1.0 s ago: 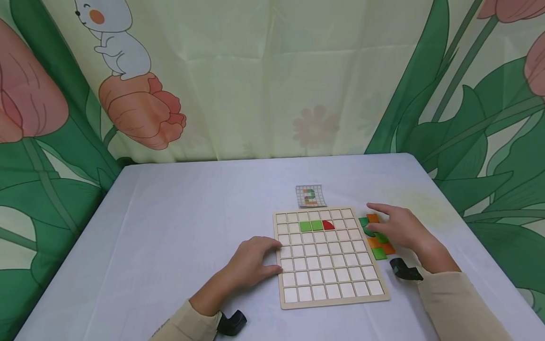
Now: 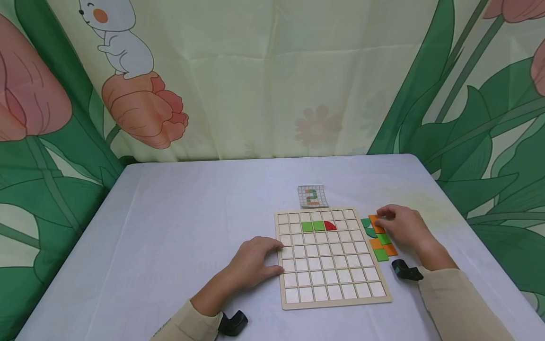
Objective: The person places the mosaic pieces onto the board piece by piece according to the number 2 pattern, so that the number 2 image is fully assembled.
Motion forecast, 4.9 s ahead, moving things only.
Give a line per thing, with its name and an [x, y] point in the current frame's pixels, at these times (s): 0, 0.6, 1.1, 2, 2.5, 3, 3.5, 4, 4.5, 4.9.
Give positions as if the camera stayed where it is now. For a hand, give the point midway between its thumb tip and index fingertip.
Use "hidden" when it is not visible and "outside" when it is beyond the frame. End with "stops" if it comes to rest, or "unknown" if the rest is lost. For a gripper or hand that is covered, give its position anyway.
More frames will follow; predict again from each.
orange square tile: [374, 219] [373, 218] [373, 215] [373, 215] [373, 215] [374, 212] [373, 214] [374, 214] [369, 213] [362, 216]
right hand: [380, 218] [378, 217] [378, 214] [378, 215] [378, 214] [379, 212] [377, 214] [378, 214] [372, 214] [364, 218]

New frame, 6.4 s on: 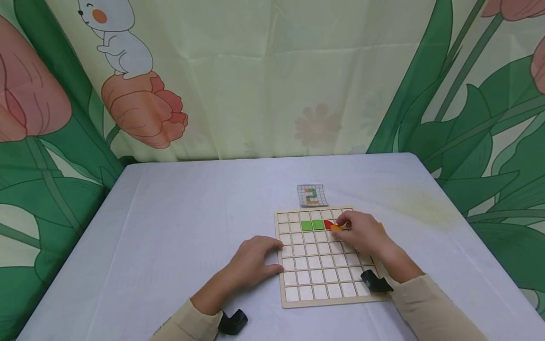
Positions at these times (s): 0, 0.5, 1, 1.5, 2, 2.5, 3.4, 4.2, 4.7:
right hand: [338, 230] [335, 234] [334, 236] [334, 235] [339, 234] [338, 234] [361, 221] [372, 220] [370, 220]

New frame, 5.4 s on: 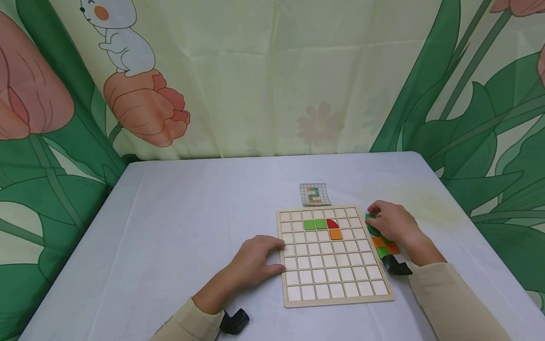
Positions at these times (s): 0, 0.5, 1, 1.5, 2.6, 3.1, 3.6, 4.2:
dark green quarter-circle tile: [370, 217] [370, 215] [370, 214] [368, 214] [347, 236] [344, 241] [340, 243] [339, 243]
right hand: [372, 217] [375, 215] [375, 215] [373, 215] [352, 238] [347, 244] stops

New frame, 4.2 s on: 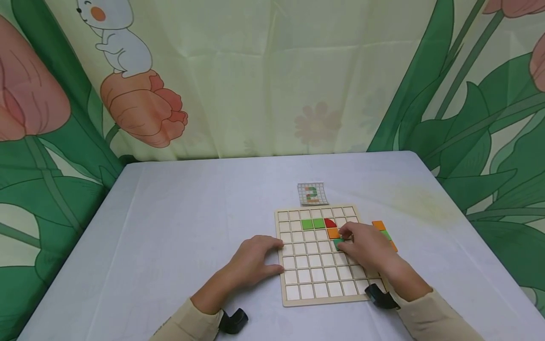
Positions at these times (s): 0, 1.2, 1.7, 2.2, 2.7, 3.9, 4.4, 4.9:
right hand: [342, 242] [342, 242] [343, 242] [358, 227] [375, 220] [380, 223] stops

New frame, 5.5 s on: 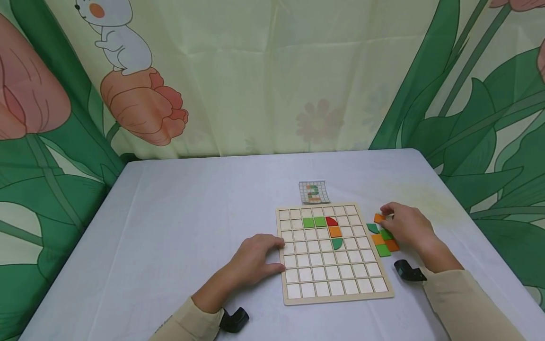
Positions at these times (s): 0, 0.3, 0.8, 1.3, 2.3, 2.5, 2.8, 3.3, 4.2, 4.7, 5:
orange square tile: [379, 218] [380, 218] [376, 216] [362, 220] [338, 232] [336, 234] [332, 238] [327, 244] stops
right hand: [386, 219] [386, 219] [381, 216] [365, 221] [342, 233] [339, 235] [333, 239] [330, 245] stops

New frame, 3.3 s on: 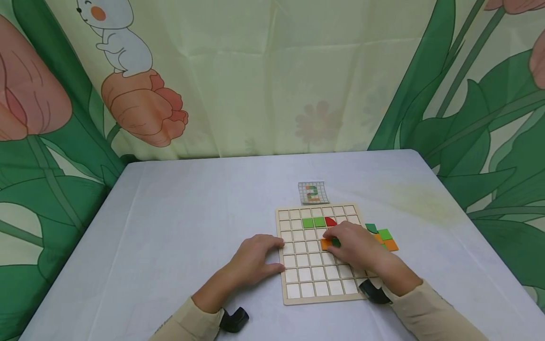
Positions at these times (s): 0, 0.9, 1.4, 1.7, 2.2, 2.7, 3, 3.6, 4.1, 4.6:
right hand: [329, 245] [328, 245] [328, 245] [327, 243] [359, 223] [373, 226] [373, 225] stops

